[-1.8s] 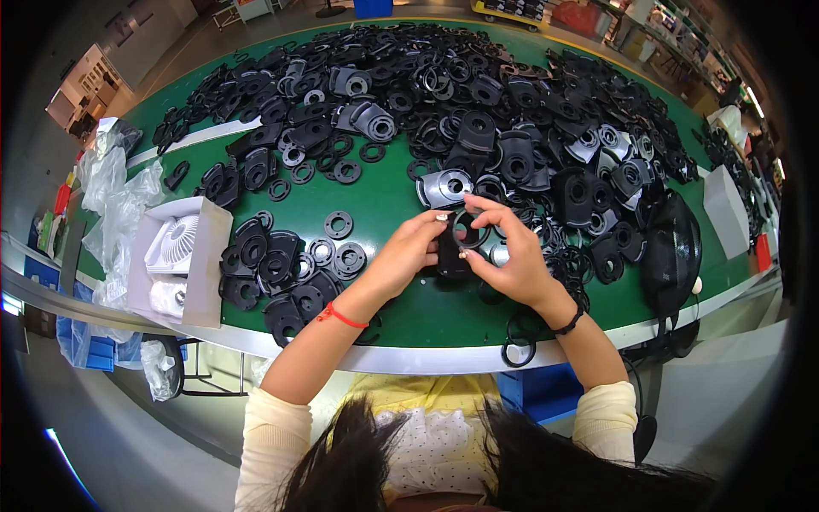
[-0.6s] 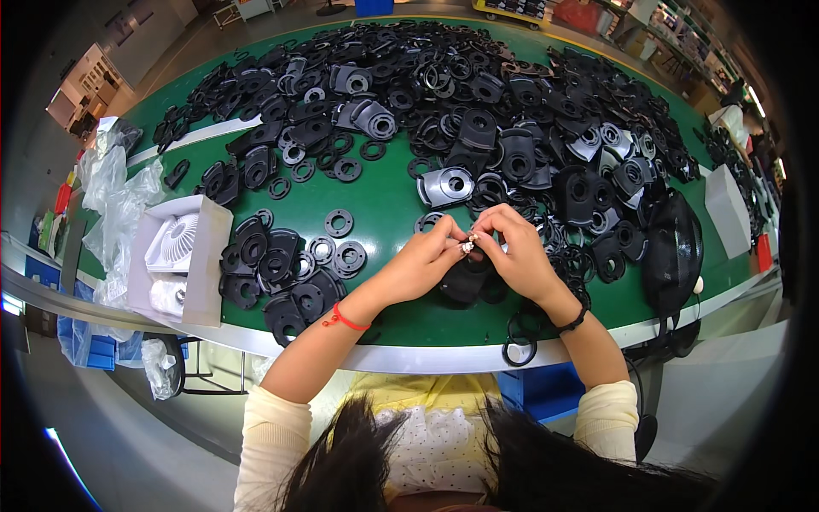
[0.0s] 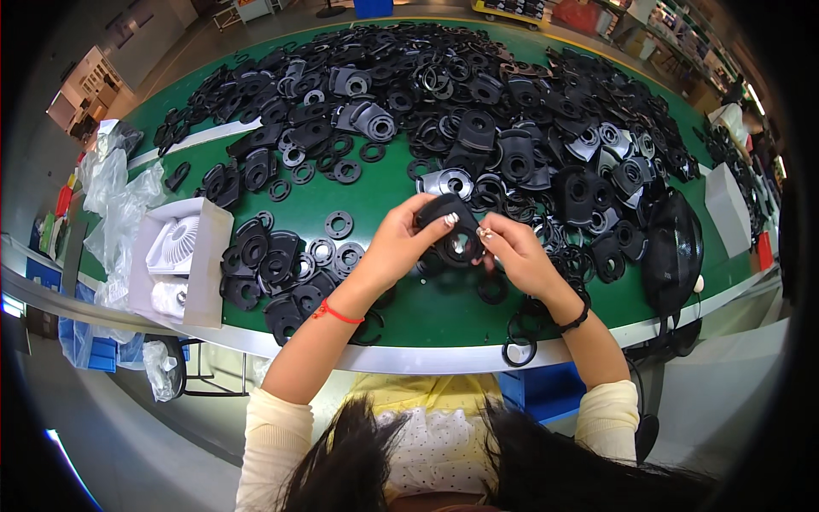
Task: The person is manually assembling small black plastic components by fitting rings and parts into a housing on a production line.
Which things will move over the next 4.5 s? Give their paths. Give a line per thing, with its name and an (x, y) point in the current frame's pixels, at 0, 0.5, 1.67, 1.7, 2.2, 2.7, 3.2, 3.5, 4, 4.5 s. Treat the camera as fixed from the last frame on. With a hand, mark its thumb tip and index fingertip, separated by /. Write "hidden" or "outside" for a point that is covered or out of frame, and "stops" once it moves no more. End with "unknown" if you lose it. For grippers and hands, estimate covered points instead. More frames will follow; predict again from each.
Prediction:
black plastic housing: (450, 228) (471, 233) (475, 257) (476, 255) (534, 182) (576, 123) stops
black plastic housing: (445, 184) (445, 184) (445, 184) (445, 184) (445, 184) (454, 201) (444, 223) (426, 202) (431, 216) (438, 225)
left hand: (451, 218)/(452, 207) (460, 233)/(463, 217) (450, 228)/(452, 226) (448, 225)/(450, 222) (433, 222)/(434, 193) (431, 225)/(423, 206) (440, 226)/(433, 209) (429, 209)/(411, 200) (434, 216)/(421, 190) (435, 213)/(433, 206)
right hand: (481, 231)/(480, 240) (474, 237)/(473, 258) (481, 238)/(481, 237) (485, 239)/(485, 239) (581, 160)/(578, 158) (561, 176)/(570, 169) (485, 233)/(489, 201) (484, 228)/(496, 192) (490, 224)/(501, 206) (504, 204)/(502, 194)

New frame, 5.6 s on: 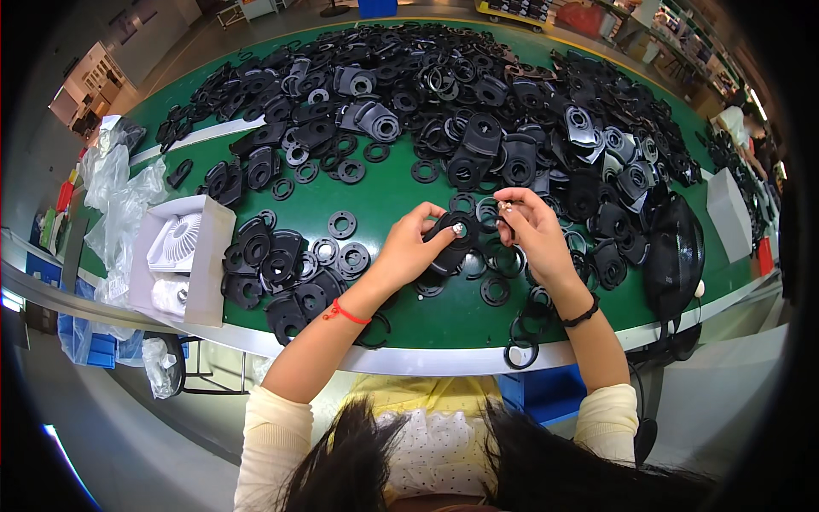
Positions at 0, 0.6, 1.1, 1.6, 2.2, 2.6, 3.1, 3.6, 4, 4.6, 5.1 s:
black plastic housing: (450, 242) (462, 254) (462, 253) (466, 254) (465, 257) (462, 246) (471, 231) (481, 216) (475, 223) hidden hidden
thin black ring: (503, 221) (494, 224) (490, 215) (474, 243) (471, 246) (478, 232) hidden hidden hidden hidden hidden
left hand: (451, 233)/(447, 223) (468, 250)/(465, 235) (456, 223)/(465, 229) (457, 232)/(462, 230) (460, 231)/(464, 230) (458, 223)/(458, 216) (462, 230)/(453, 215) (462, 224)/(461, 216) (446, 217)/(447, 219) (457, 236)/(454, 215) (448, 242)/(445, 225)
right hand: (502, 209)/(494, 199) (490, 222)/(491, 205) (504, 209)/(498, 205) (484, 230)/(477, 216) (477, 233)/(475, 229) (490, 221)/(488, 219) (479, 226)/(480, 243) (493, 216)/(486, 226) (471, 242)/(463, 250) (573, 162)/(562, 160) (517, 208)/(522, 179)

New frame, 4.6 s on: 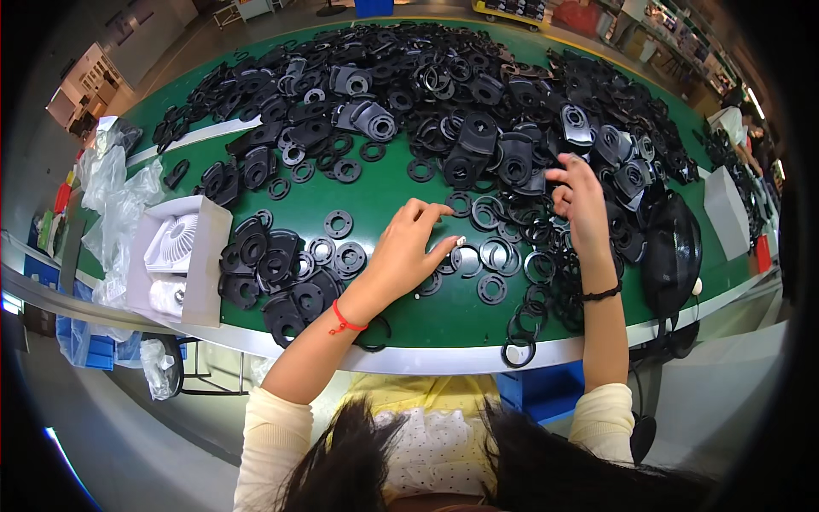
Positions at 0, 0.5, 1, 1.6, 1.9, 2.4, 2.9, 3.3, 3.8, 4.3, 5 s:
black plastic housing: (462, 168) (462, 168) (462, 168) (463, 172) (463, 169) (429, 206) (453, 234) (457, 239) (460, 249) (469, 265) (465, 258)
thin black ring: hidden hidden hidden (486, 219) (486, 220) (514, 196) (489, 217) (516, 192) (472, 230) (477, 240) (471, 249)
black plastic housing: (514, 160) (514, 160) (526, 176) (531, 184) stops
right hand: (570, 161)/(558, 159) (514, 207)/(519, 177) (527, 193)/(537, 191) (485, 237)/(492, 217) (482, 239)/(492, 224) (516, 192)/(512, 185) (487, 224)/(480, 216) (511, 195)/(497, 192) (473, 254)/(472, 213) (483, 233)/(479, 217) (482, 228)/(479, 228)

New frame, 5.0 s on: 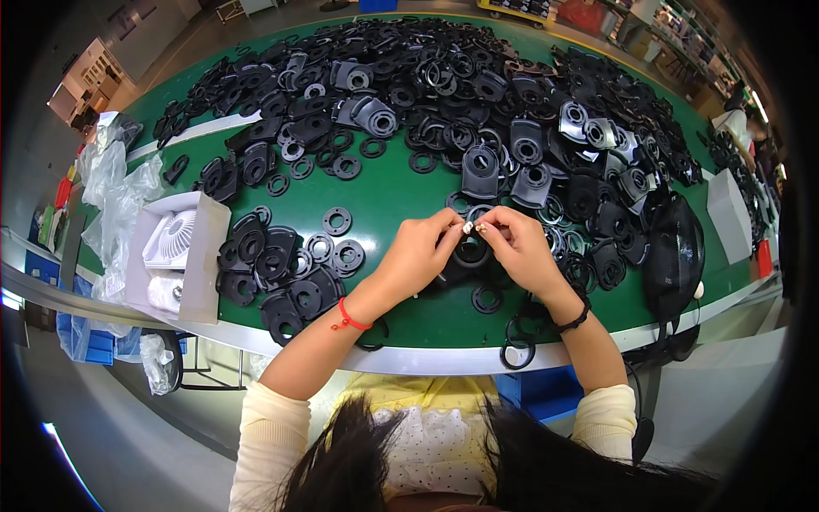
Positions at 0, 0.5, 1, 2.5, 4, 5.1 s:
black plastic housing: (465, 257) (470, 229) (475, 220) hidden hidden hidden
black plastic housing: (480, 172) (480, 172) (480, 172) (480, 172) (416, 193) (458, 254)
left hand: (459, 228)/(459, 225) (466, 228)/(466, 199) (463, 225)/(457, 197) (440, 231)/(434, 222) (406, 178)/(406, 167) (453, 229)/(461, 195)
right hand: (482, 227)/(480, 227) (485, 221)/(484, 240) (487, 217)/(483, 236) (481, 228)/(489, 191) (461, 261)/(461, 249) (476, 264)/(466, 214)

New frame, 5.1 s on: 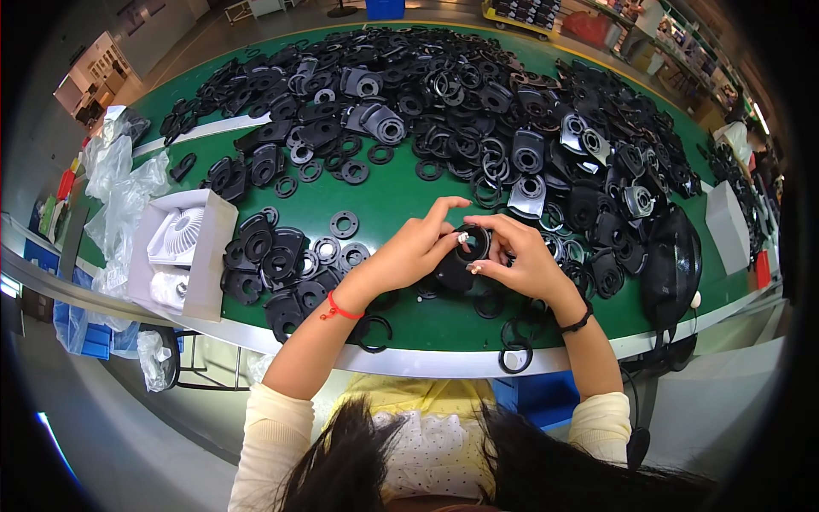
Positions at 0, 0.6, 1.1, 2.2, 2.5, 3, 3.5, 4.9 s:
black plastic housing: (462, 260) (471, 261) (468, 262) (467, 233) (469, 233) (484, 239) (480, 258) hidden
left hand: (457, 236)/(466, 203) (462, 239)/(468, 221) (466, 234)/(466, 228) (465, 231)/(464, 198) (462, 224)/(459, 199) (462, 230)/(464, 225) (460, 235)/(462, 232) (335, 312)/(319, 253)
right hand: (478, 270)/(470, 221) (488, 232)/(483, 228) (484, 234)/(481, 233) (483, 232)/(487, 235) (486, 229)/(491, 233) (486, 233)/(486, 208) (481, 239)/(482, 234) (522, 388)/(524, 367)

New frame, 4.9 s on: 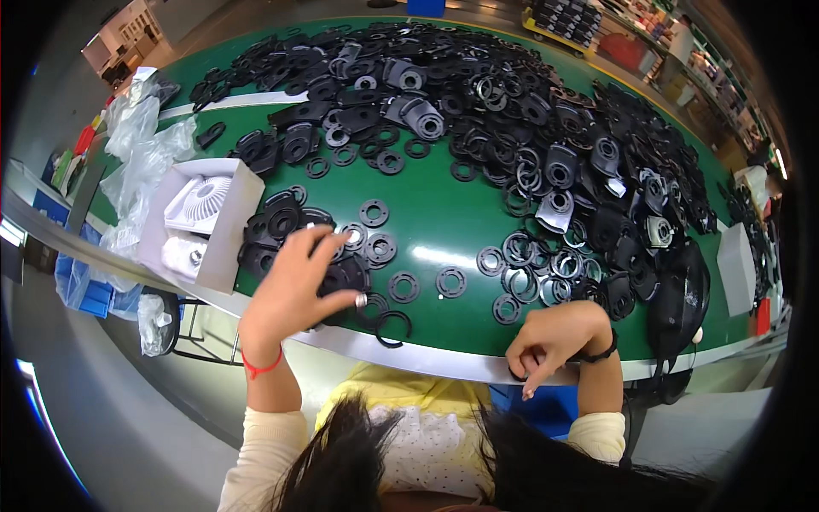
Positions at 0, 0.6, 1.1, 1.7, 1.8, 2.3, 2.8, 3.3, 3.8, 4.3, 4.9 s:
black plastic housing: (346, 278) (396, 259) (414, 252) (455, 211) (454, 221) (494, 253) (484, 268) (472, 250) (478, 263) (481, 284) (479, 281)
thin black ring: hidden hidden hidden hidden (510, 271) (514, 226) (517, 231) (483, 248) (488, 249) (491, 261) (484, 274)
black plastic housing: hidden (348, 270) (359, 263) (377, 251) stops
left hand: (353, 299)/(344, 238) (421, 305)/(424, 250) (401, 269)/(415, 235) (445, 212)/(464, 193) (444, 230)/(468, 198) (482, 258)/(486, 232) (474, 253)/(488, 233) (462, 229)/(470, 218) (467, 231)/(479, 235) (481, 265)/(491, 223) (477, 254)/(475, 250)
right hand: (528, 397)/(531, 376) (483, 291)/(484, 268) (485, 293)/(484, 257) (500, 282)/(485, 261) (503, 270)/(496, 249) (517, 238)/(519, 233) (516, 242)/(520, 237) (502, 269)/(496, 250) (492, 276)/(493, 242) (500, 260)/(496, 247) (494, 258)/(491, 260)

